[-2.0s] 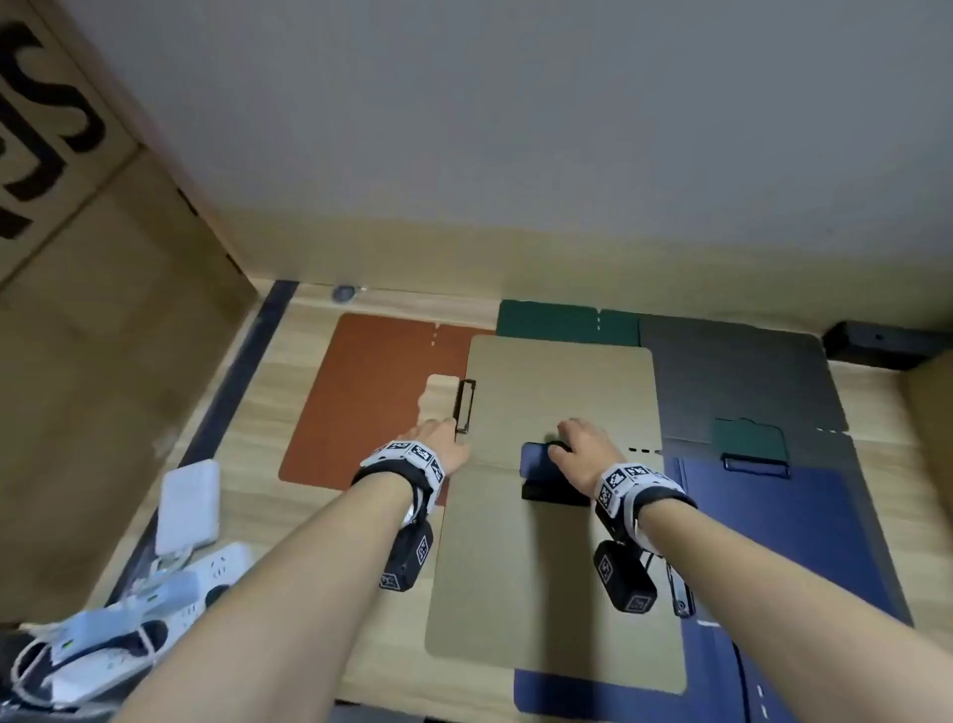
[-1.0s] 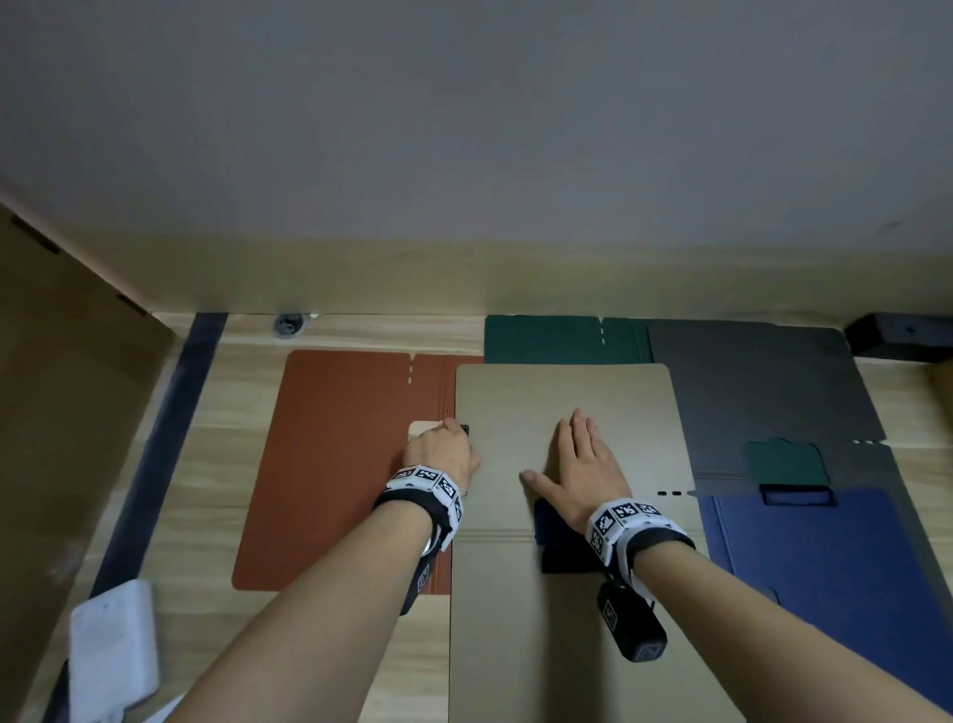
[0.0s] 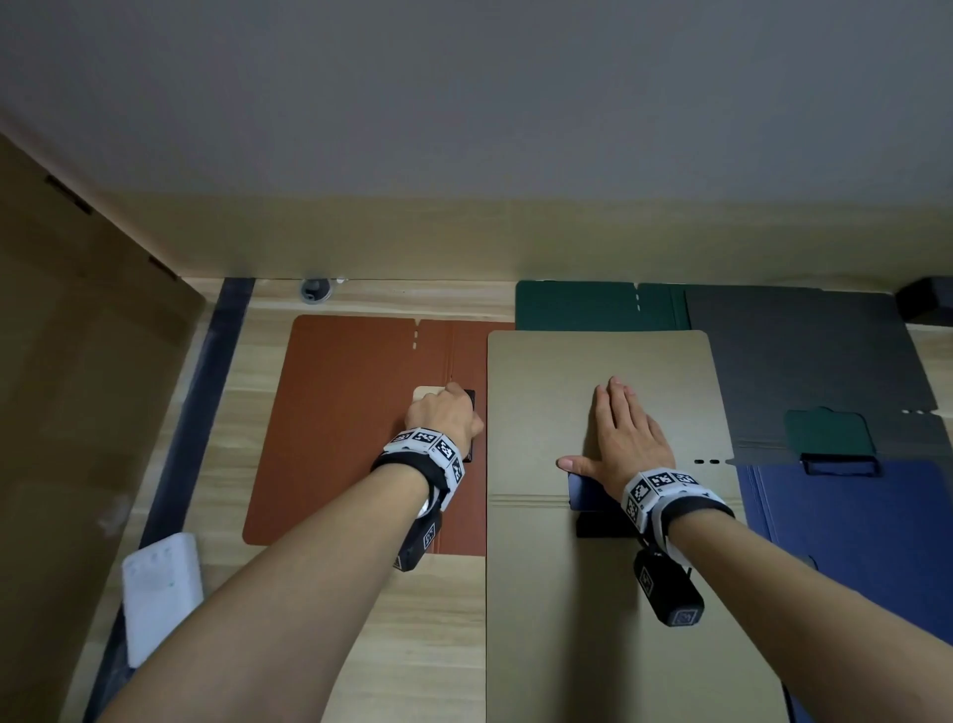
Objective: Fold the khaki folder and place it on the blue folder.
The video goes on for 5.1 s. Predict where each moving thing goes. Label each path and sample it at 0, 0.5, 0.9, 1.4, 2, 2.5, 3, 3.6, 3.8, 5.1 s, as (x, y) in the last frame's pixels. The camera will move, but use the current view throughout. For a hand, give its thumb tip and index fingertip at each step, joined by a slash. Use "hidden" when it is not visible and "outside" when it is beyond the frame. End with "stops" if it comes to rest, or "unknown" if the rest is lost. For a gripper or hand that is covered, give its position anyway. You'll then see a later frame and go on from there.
khaki folder: (612, 504) (612, 504) (612, 504) (618, 512) (615, 512) (597, 513) (583, 516) (599, 510) (638, 517) (585, 507)
blue folder: (834, 552) (834, 552) (834, 552) (834, 552) (846, 630) (843, 648) (863, 634) (868, 689) stops
left hand: (464, 410)/(448, 402) (478, 414)/(450, 404) (582, 488)/(577, 475) (626, 532)/(613, 506) (622, 529)/(611, 523) (592, 529)/(592, 522) (556, 498)/(541, 487) (489, 516)/(487, 485) (504, 506)/(489, 472) (432, 506)/(398, 518)
right hand: (556, 459)/(603, 383) (578, 451)/(615, 392) (747, 506)/(758, 484) (771, 568)/(789, 557) (768, 606)/(784, 589) (774, 608)/(795, 609) (757, 570)/(772, 562) (699, 499)/(725, 489) (748, 470)/(761, 456) (627, 501)/(634, 438)

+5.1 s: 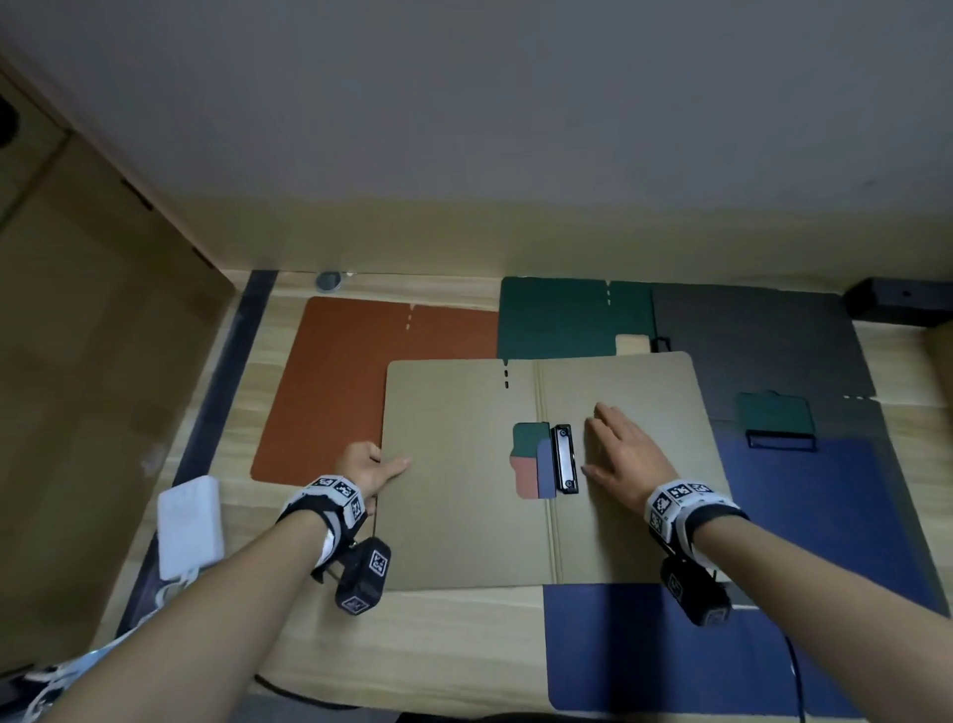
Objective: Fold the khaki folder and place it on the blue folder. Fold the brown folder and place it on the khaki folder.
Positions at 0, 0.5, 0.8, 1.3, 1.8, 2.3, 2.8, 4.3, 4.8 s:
khaki folder: (548, 468) (549, 465) (603, 468) (650, 464) (628, 461) (673, 439) (673, 442) (696, 439) (696, 439)
left hand: (415, 460)/(386, 469) (419, 492)/(392, 484) (539, 460)/(521, 459) (633, 463)/(627, 474) (570, 523)/(548, 495) (589, 493)/(575, 474) (579, 478)/(573, 464) (225, 405)/(200, 405) (216, 374)/(203, 369)
right hand: (583, 463)/(593, 410) (587, 464)/(599, 407) (671, 469)/(669, 437) (773, 448)/(741, 465) (705, 502)/(713, 489) (767, 481)/(766, 472) (769, 467)/(788, 440) (408, 459)/(412, 404) (446, 443)/(451, 406)

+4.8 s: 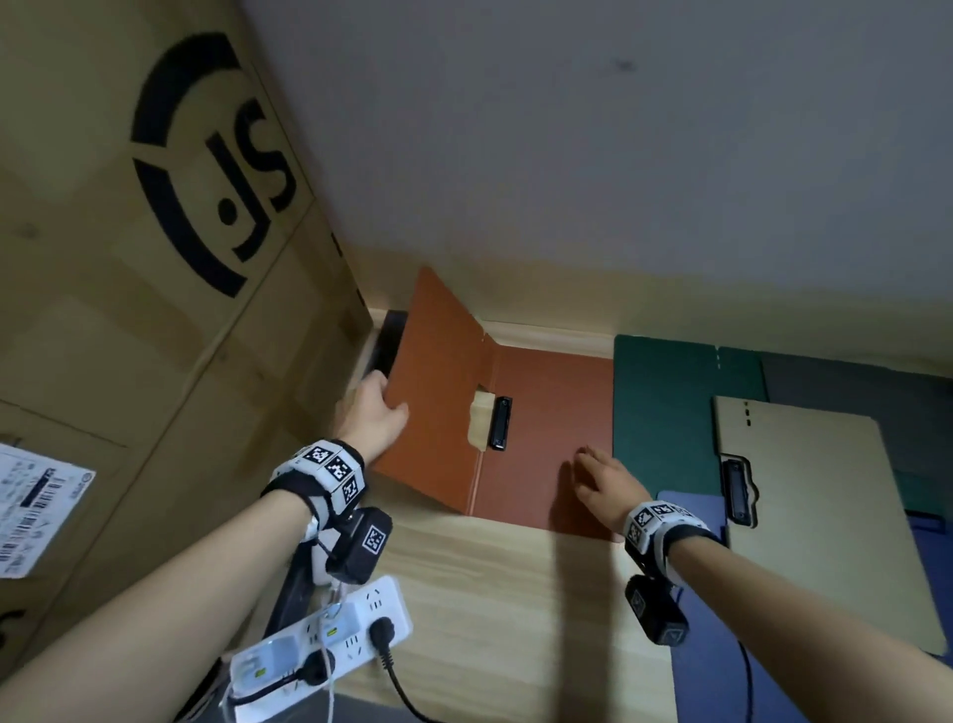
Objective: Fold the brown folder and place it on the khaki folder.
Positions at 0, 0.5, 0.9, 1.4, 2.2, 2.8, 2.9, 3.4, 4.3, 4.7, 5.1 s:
brown folder: (488, 420) (560, 416) (560, 432) (523, 438) (627, 435) (801, 507) (798, 511) (781, 518) (581, 438) (524, 423) (468, 407)
left hand: (405, 403)/(392, 397) (606, 447)/(587, 438) (572, 462)/(569, 455) (474, 455)/(463, 473) (583, 454)/(568, 466) (754, 549)/(751, 550) (763, 553)/(751, 552) (781, 550)/(737, 560) (536, 473)/(502, 456) (469, 449)/(443, 435) (410, 430)/(390, 412)
right hand: (578, 487)/(578, 452) (656, 471)/(646, 481) (631, 454)/(628, 468) (576, 478)/(586, 481) (692, 494)/(708, 481) (907, 569)/(915, 552) (909, 570)/(914, 553) (879, 581)/(880, 572) (639, 486)/(663, 465) (562, 460)/(586, 440) (499, 446)/(529, 422)

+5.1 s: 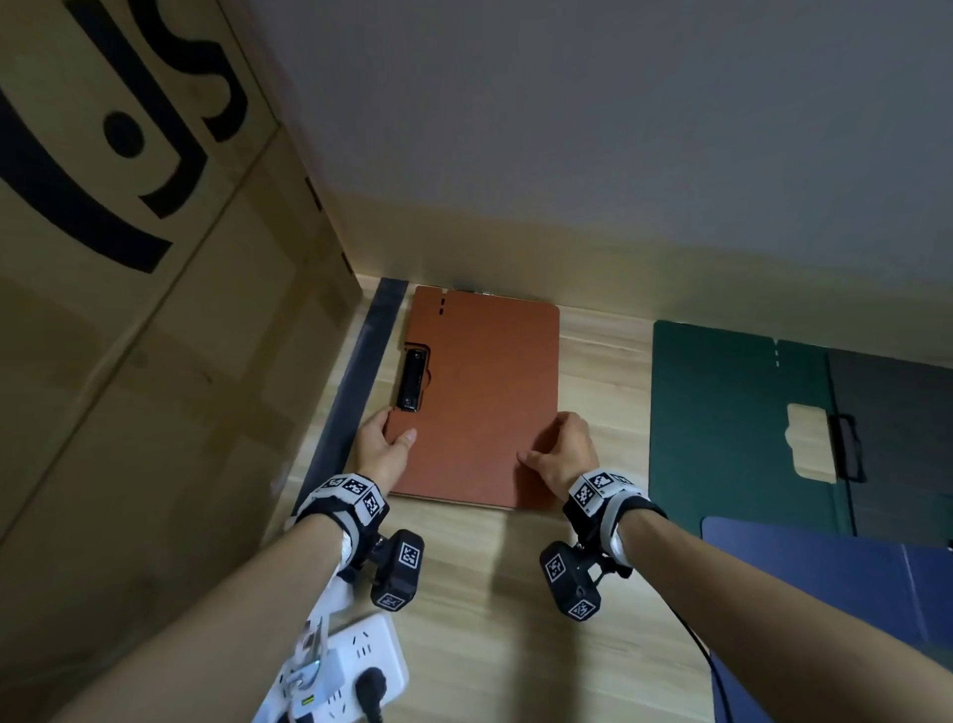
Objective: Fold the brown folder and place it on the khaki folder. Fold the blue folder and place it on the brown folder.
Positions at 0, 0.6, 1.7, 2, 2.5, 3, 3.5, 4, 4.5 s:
brown folder: (478, 395) (466, 397) (441, 382) stops
blue folder: (864, 619) (864, 619) (864, 619) (878, 686) (870, 689) (850, 676) (843, 682) (843, 686) (850, 714)
left hand: (412, 431)/(387, 406) (393, 429)/(375, 405) (707, 540)/(696, 516) (745, 574)/(713, 539) (811, 611)/(801, 554) (941, 655)/(914, 553) (916, 640)/(906, 553) (912, 643)/(909, 556) (951, 643)/(922, 571)
right hand: (519, 454)/(556, 424) (500, 459)/(543, 431) (937, 631)/(928, 592) outside (948, 680)/(936, 669) outside outside outside outside

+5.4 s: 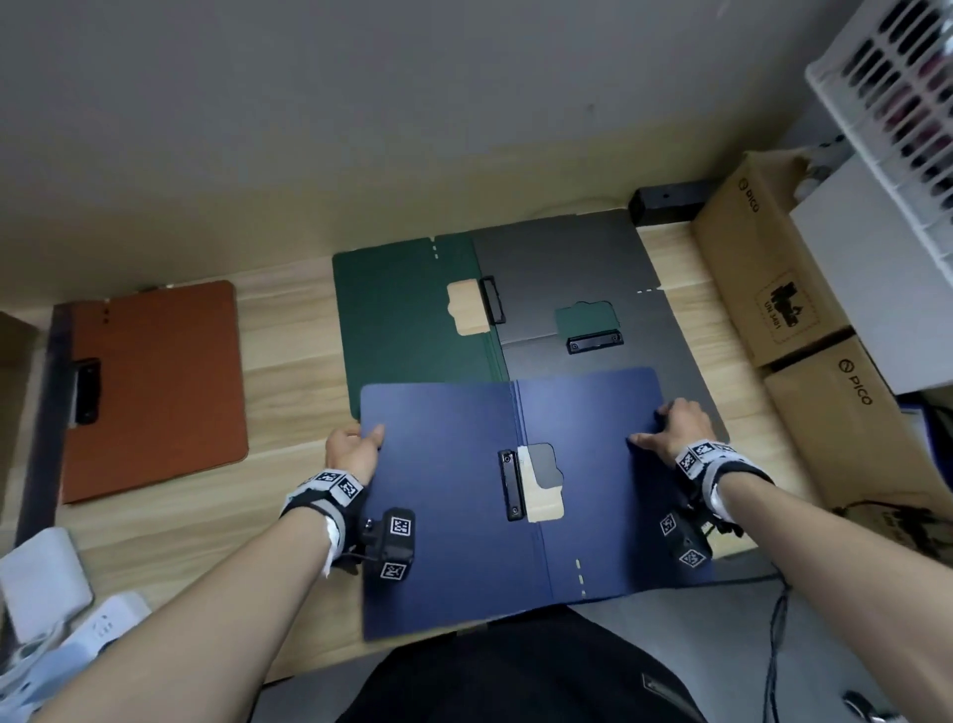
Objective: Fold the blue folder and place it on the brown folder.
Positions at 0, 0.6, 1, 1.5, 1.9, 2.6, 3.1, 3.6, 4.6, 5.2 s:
blue folder: (529, 489) (385, 365) (410, 302) (466, 270) (444, 259) (367, 328) (402, 428) (427, 431) (423, 444) (416, 446)
left hand: (386, 429)/(371, 436) (260, 177)/(245, 177) (249, 151)/(241, 202) (332, 226)/(348, 260) (313, 189)/(311, 189) (407, 197)/(367, 200) (396, 327)/(357, 329) (335, 387)/(331, 367) (295, 469)/(285, 480) (335, 417)/(336, 409)
right hand: (630, 442)/(661, 422) (451, 229)/(477, 254) (518, 169)/(527, 202) (621, 179)/(621, 218) (590, 216)/(576, 252) (454, 150)/(466, 120) (450, 287)/(463, 299) (478, 320)/(485, 330) (485, 469)/(487, 395) (482, 440)/(492, 393)

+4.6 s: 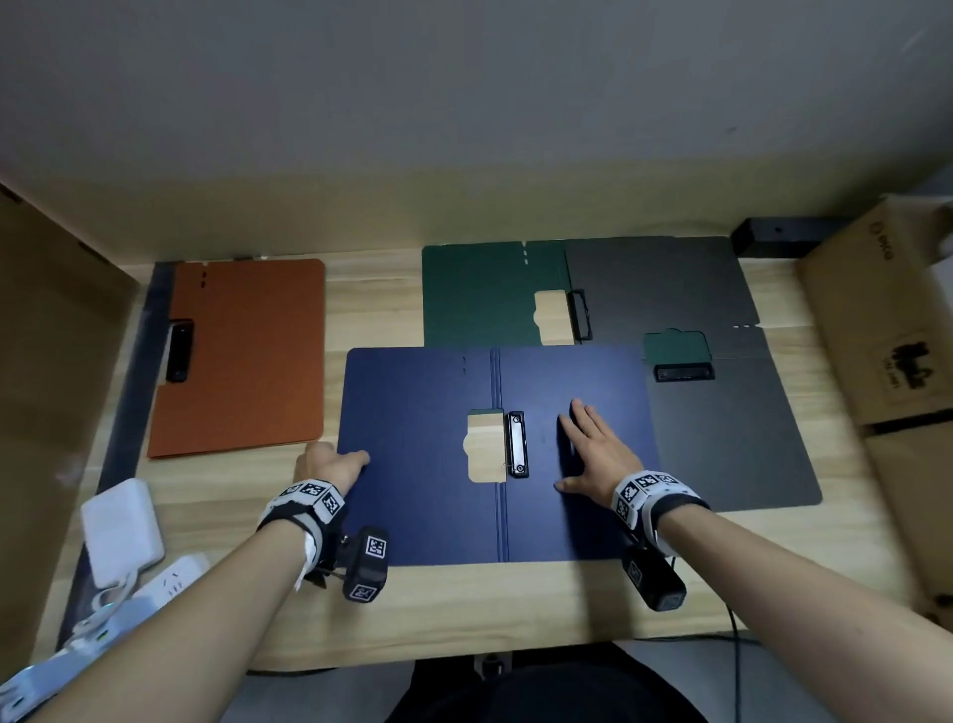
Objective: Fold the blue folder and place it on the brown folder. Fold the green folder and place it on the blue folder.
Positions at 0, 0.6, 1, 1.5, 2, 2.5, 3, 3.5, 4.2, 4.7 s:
blue folder: (500, 450) (506, 453) (599, 460) (588, 452) (556, 440) (371, 386) (247, 354) (232, 350) stops
left hand: (367, 455)/(355, 465) (433, 414)/(432, 405) (603, 389)/(590, 400) (521, 447)/(511, 437) (491, 445)/(486, 432) (305, 387)/(294, 369) (179, 350)/(171, 338) (174, 349)/(170, 344) (287, 333)/(281, 311) (495, 417)/(507, 381)
right hand: (556, 484)/(565, 408) (562, 455)/(574, 407) (661, 399)/(636, 425) (643, 450)/(643, 446) (612, 436)/(627, 425) (437, 384)/(455, 373) (315, 351)/(323, 334) (296, 354)/(308, 350) (443, 364)/(449, 345) (635, 435)/(641, 398)

